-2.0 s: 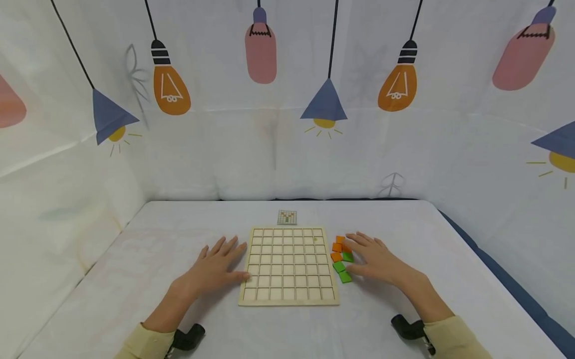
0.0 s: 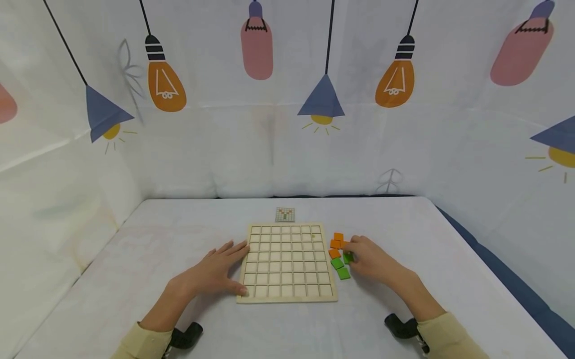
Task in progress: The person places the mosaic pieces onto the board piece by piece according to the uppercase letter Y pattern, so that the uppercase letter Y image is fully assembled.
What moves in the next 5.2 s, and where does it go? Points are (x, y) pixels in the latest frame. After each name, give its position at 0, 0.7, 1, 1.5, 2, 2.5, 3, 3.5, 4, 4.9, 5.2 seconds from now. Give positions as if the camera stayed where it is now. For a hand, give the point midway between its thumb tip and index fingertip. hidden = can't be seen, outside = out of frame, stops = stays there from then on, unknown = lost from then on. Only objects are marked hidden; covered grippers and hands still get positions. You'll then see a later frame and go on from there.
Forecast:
green square mosaic tile: (348, 256) (350, 258) (349, 255) (342, 254) (337, 254) (329, 256) (320, 258) (311, 261) (303, 265) (291, 273) (289, 276)
right hand: (350, 263) (353, 267) (352, 264) (346, 260) (339, 260) (330, 263) (323, 266) (314, 268) (305, 273) (291, 281) (289, 284)

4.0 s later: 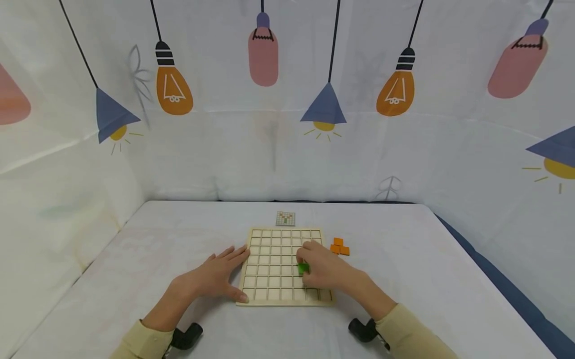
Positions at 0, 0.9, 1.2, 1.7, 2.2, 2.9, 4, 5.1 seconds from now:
green square mosaic tile: (304, 268) (292, 275) (289, 279) stops
right hand: (305, 276) (292, 284) (289, 286) (287, 287) (287, 287) (285, 286) (303, 282) (330, 271)

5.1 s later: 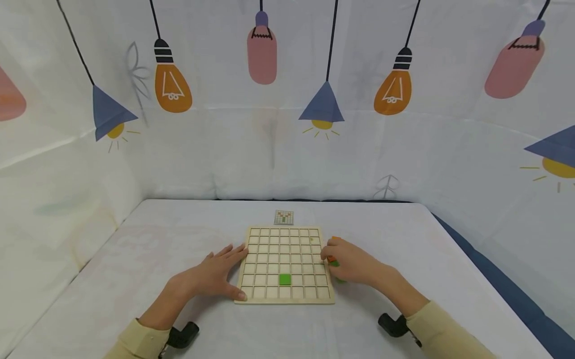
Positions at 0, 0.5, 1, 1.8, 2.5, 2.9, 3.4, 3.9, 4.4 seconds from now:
green square mosaic tile: (341, 280) (341, 280) (341, 280) (341, 276) (340, 276) (341, 275) (340, 273) (334, 271) (328, 269)
right hand: (328, 269) (337, 272) (340, 280) (342, 283) (342, 284) (343, 281) (342, 281) (337, 279) (330, 277)

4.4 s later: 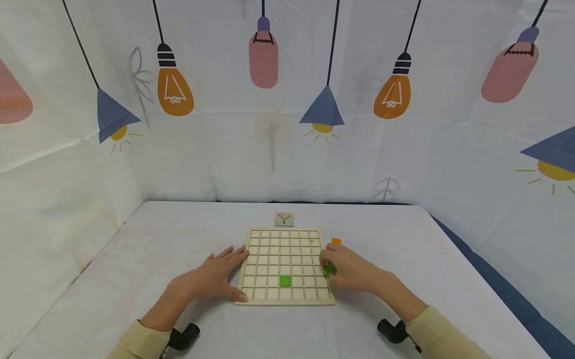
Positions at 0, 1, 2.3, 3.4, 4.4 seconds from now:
green square mosaic tile: (329, 269) (314, 269) (299, 268) (290, 267) (286, 267)
right hand: (330, 278) (314, 277) (298, 277) (289, 275) (284, 275)

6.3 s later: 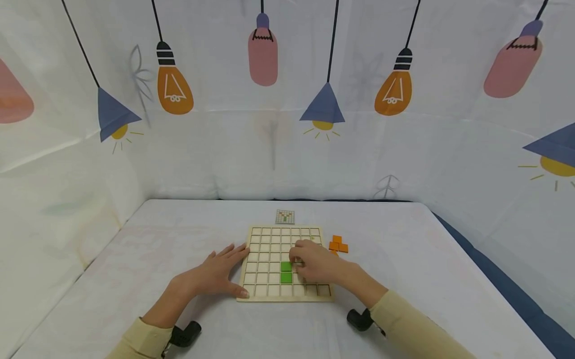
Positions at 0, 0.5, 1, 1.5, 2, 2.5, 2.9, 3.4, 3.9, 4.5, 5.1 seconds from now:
right hand: (294, 270) (300, 270) (311, 268) (320, 266) (327, 264) (334, 268) (335, 271) (336, 270) (337, 271) (338, 270) (332, 266)

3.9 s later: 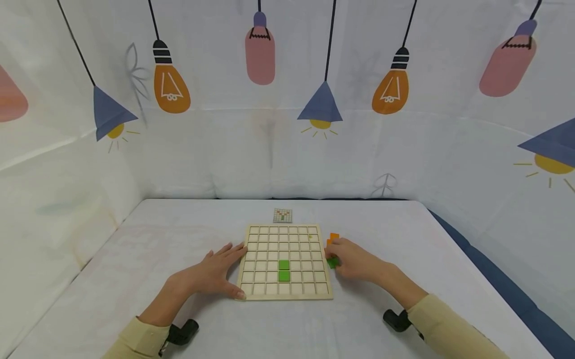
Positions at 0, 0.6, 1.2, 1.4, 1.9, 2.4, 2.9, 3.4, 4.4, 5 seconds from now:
green square mosaic tile: (333, 262) (333, 261) (328, 258) (325, 256) (319, 254) (315, 253) (313, 252) (305, 250) (290, 250) (287, 253)
right hand: (335, 269) (336, 268) (330, 264) (327, 263) (322, 260) (318, 260) (315, 260) (305, 256) (290, 255) (286, 259)

